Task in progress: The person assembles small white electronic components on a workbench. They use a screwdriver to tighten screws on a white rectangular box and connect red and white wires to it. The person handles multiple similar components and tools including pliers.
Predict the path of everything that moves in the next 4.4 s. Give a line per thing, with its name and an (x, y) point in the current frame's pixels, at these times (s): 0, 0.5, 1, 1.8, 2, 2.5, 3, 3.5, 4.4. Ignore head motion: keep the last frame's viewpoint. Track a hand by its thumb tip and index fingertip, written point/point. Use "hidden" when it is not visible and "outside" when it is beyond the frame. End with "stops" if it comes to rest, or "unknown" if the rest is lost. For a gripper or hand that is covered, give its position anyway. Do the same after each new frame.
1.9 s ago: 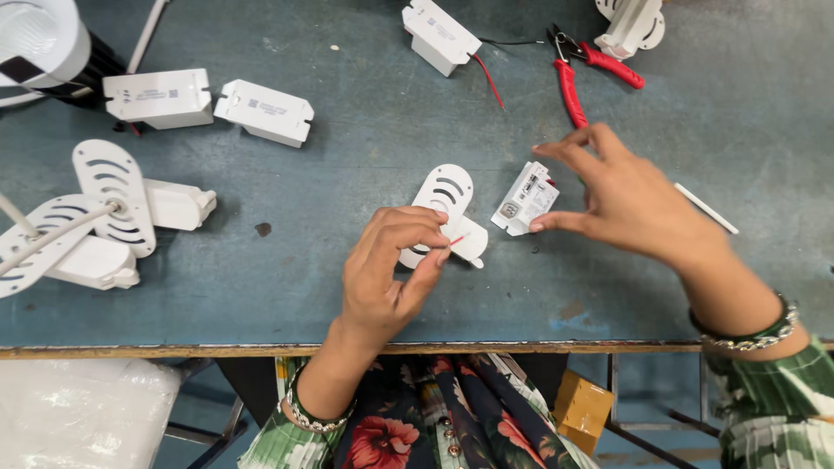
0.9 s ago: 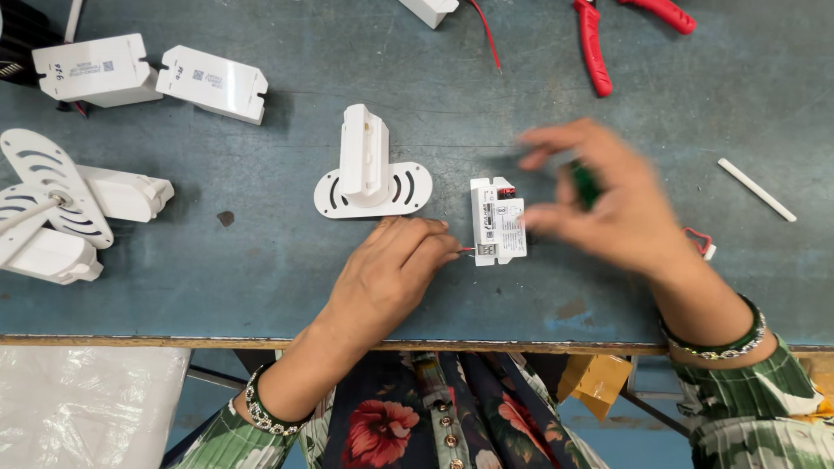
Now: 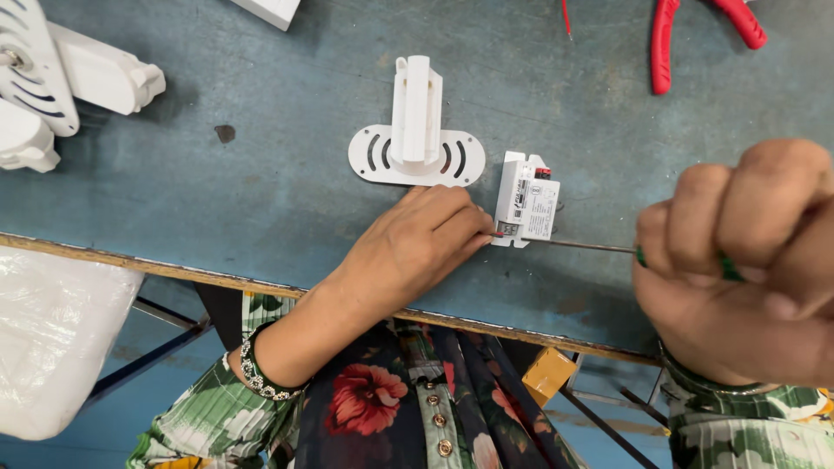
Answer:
white track adapter with oval plate: (417, 130) (418, 126) (412, 127) (404, 134) (409, 144) (408, 136) (404, 141) (401, 148) (404, 154)
green-handled screwdriver: (639, 253) (618, 242) (577, 248) (546, 244) (586, 241) (589, 236) (562, 237) (563, 232) (574, 220)
right hand: (813, 314)/(779, 295) (799, 305)/(734, 284) (808, 298)/(692, 330) (742, 293)/(645, 319) (798, 243)/(716, 296) (806, 234)/(714, 286) (758, 258)/(694, 300) (749, 266)/(681, 306) (747, 254)/(660, 292)

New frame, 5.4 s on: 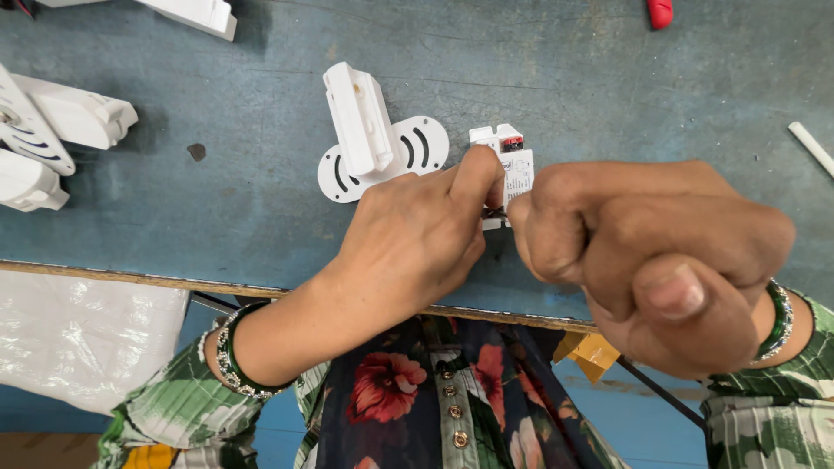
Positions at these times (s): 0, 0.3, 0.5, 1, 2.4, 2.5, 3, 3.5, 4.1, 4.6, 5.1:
white LED driver box: (509, 172) (509, 172) (509, 172) (509, 172) (509, 172) (509, 172) (509, 172) (509, 172) (523, 284) hidden hidden
white track adapter with oval plate: (371, 138) (367, 124) (366, 128) (366, 132) (369, 133) (367, 134) (361, 138) (378, 131) (384, 228) hidden hidden
green-handled screwdriver: (503, 215) (508, 216) (511, 216) (518, 218) hidden hidden hidden outside outside hidden hidden
left hand: (476, 223)/(479, 186) (468, 192)/(483, 149) (468, 221)/(470, 196) (460, 231)/(458, 219) (477, 231)/(486, 206) (482, 219)/(506, 161) (484, 226)/(497, 205) (471, 233)/(463, 222) (288, 199)/(254, 167) (340, 203)/(323, 177) (350, 194)/(342, 170)
right hand: (679, 286)/(620, 307) (682, 272)/(622, 299) (664, 253)/(619, 288) (674, 234)/(637, 279) (671, 209)/(622, 241) (726, 169)/(631, 230) (770, 190)/(644, 236) (613, 331)/(652, 250) (528, 367)/(477, 289) unknown

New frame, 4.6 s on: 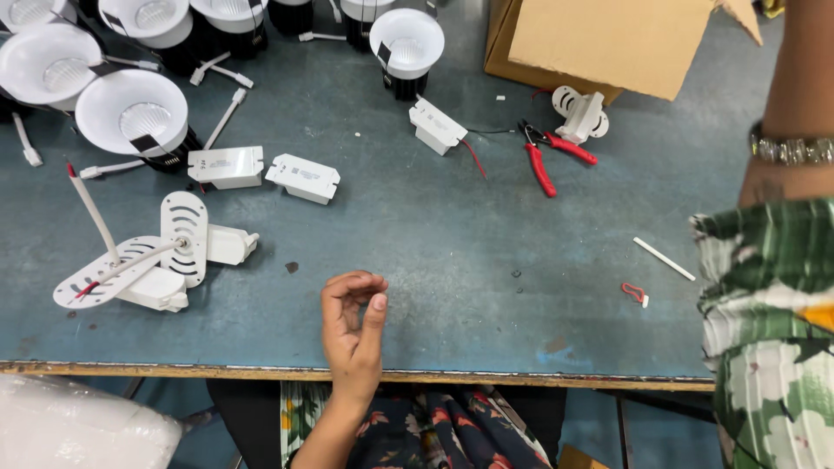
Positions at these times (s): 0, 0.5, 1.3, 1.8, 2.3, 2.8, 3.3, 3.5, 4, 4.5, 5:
green-handled screwdriver: hidden hidden (352, 170) (409, 187) (490, 195) (508, 242) (527, 245) (525, 255) (514, 267) (516, 273) (515, 274)
white LED driver box: (302, 179) (302, 179) (302, 179) (358, 201) (442, 253) (459, 263) (462, 273) (458, 271) (462, 258) stops
white track adapter with oval plate: (195, 241) (195, 241) (195, 241) (195, 241) (195, 241) (195, 241) (194, 230) (232, 233) (376, 237) stops
left hand: (378, 299)/(368, 283) (383, 293)/(378, 280) (402, 288)/(400, 282) (401, 295)/(398, 287) (389, 294)/(386, 288) (191, 320)/(168, 302) (141, 243)/(131, 233) (235, 213)/(228, 209) (459, 262)/(452, 254) (459, 273)/(454, 262) (458, 276)/(451, 265)

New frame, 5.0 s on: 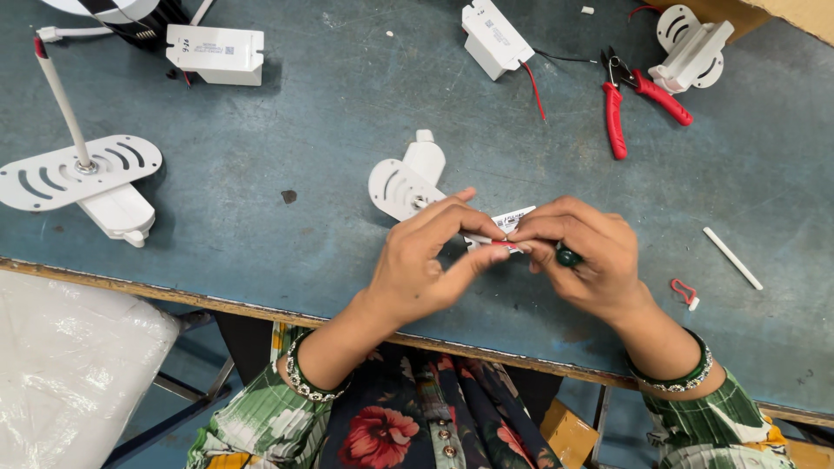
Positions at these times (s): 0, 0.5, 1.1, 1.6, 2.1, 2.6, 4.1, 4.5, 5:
green-handled screwdriver: (568, 255) (578, 266) (584, 262) (643, 287) (549, 222) (617, 247) (562, 242) (560, 242) (536, 253)
white LED driver box: (502, 229) (502, 229) (502, 229) (503, 239) (474, 244) (476, 238) stops
white track adapter with oval plate: (408, 181) (422, 183) (420, 182) (376, 178) (375, 185) (364, 210) (361, 227) stops
left hand: (498, 249)/(492, 234) (501, 252)/(502, 237) (500, 252)/(497, 236) (461, 232)/(464, 220) (451, 248)/(470, 240) (439, 286)/(454, 270) (443, 281)/(456, 266) stops
right hand: (521, 240)/(521, 231) (521, 248)/(527, 238) (533, 239)/(532, 231) (485, 274)/(513, 207) (503, 274)/(494, 229) (491, 276)/(483, 225) (735, 207)/(651, 249) (732, 198)/(643, 246) (705, 226)/(625, 276)

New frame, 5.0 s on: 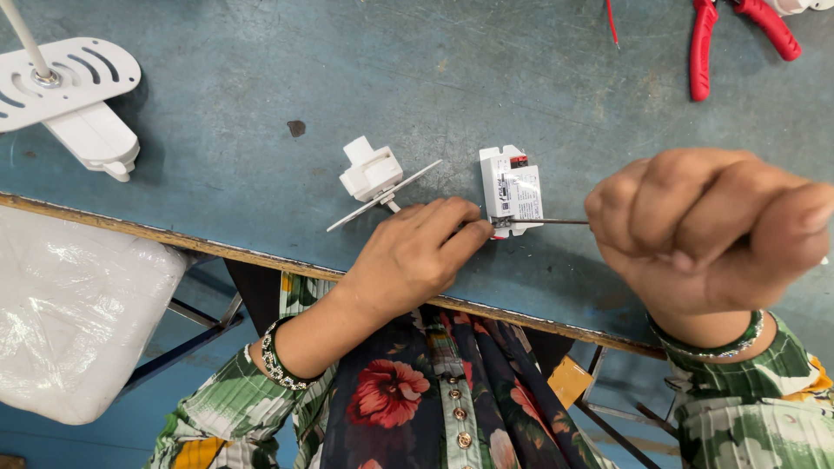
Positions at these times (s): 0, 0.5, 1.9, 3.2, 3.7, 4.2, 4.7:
green-handled screwdriver: (586, 221) (545, 232) (564, 229) (576, 227) (568, 216) (535, 236) (544, 241)
white track adapter with oval plate: (377, 181) (364, 186) (366, 188) (354, 195) (366, 183) (360, 185) (358, 184)
left hand: (470, 241)/(483, 225) (470, 237)/(478, 230) (470, 248)/(482, 239) (478, 248)/(480, 238) (471, 241)/(480, 232) (486, 248)/(478, 236) (478, 245)/(472, 229)
right hand: outside/(697, 258) (742, 248)/(652, 284) (757, 187)/(671, 256) (746, 175)/(663, 246) (767, 145)/(676, 223) (709, 236)/(630, 278) (712, 248)/(628, 287)

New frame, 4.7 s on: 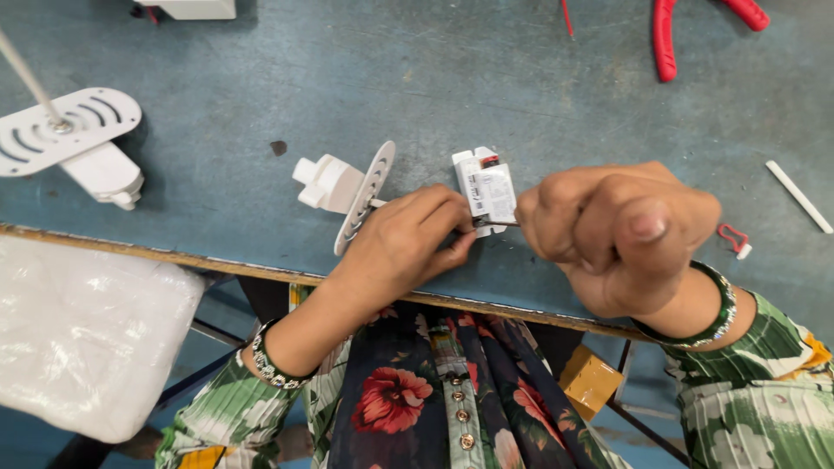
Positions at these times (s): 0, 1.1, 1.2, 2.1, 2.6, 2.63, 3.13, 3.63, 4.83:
green-handled screwdriver: (515, 224) (519, 201) (519, 200) hidden hidden hidden (645, 202) (670, 144) outside
white LED driver box: (485, 190) (485, 190) (485, 190) (485, 190) (485, 190) (485, 190) (485, 190) (503, 191) hidden
left hand: (470, 239)/(461, 223) (472, 241)/(466, 225) (470, 242)/(467, 226) (464, 237)/(475, 216) (466, 248)/(469, 235) (466, 247)/(468, 236) (470, 262)/(471, 252) (469, 279)/(473, 261) (466, 295)/(451, 289)
right hand: (660, 211)/(605, 262) (643, 203)/(608, 256) (644, 203)/(606, 262) (638, 189)/(602, 247) (634, 197)/(594, 255) (638, 198)/(596, 255) (548, 221)/(586, 166) (508, 245)/(473, 154) outside

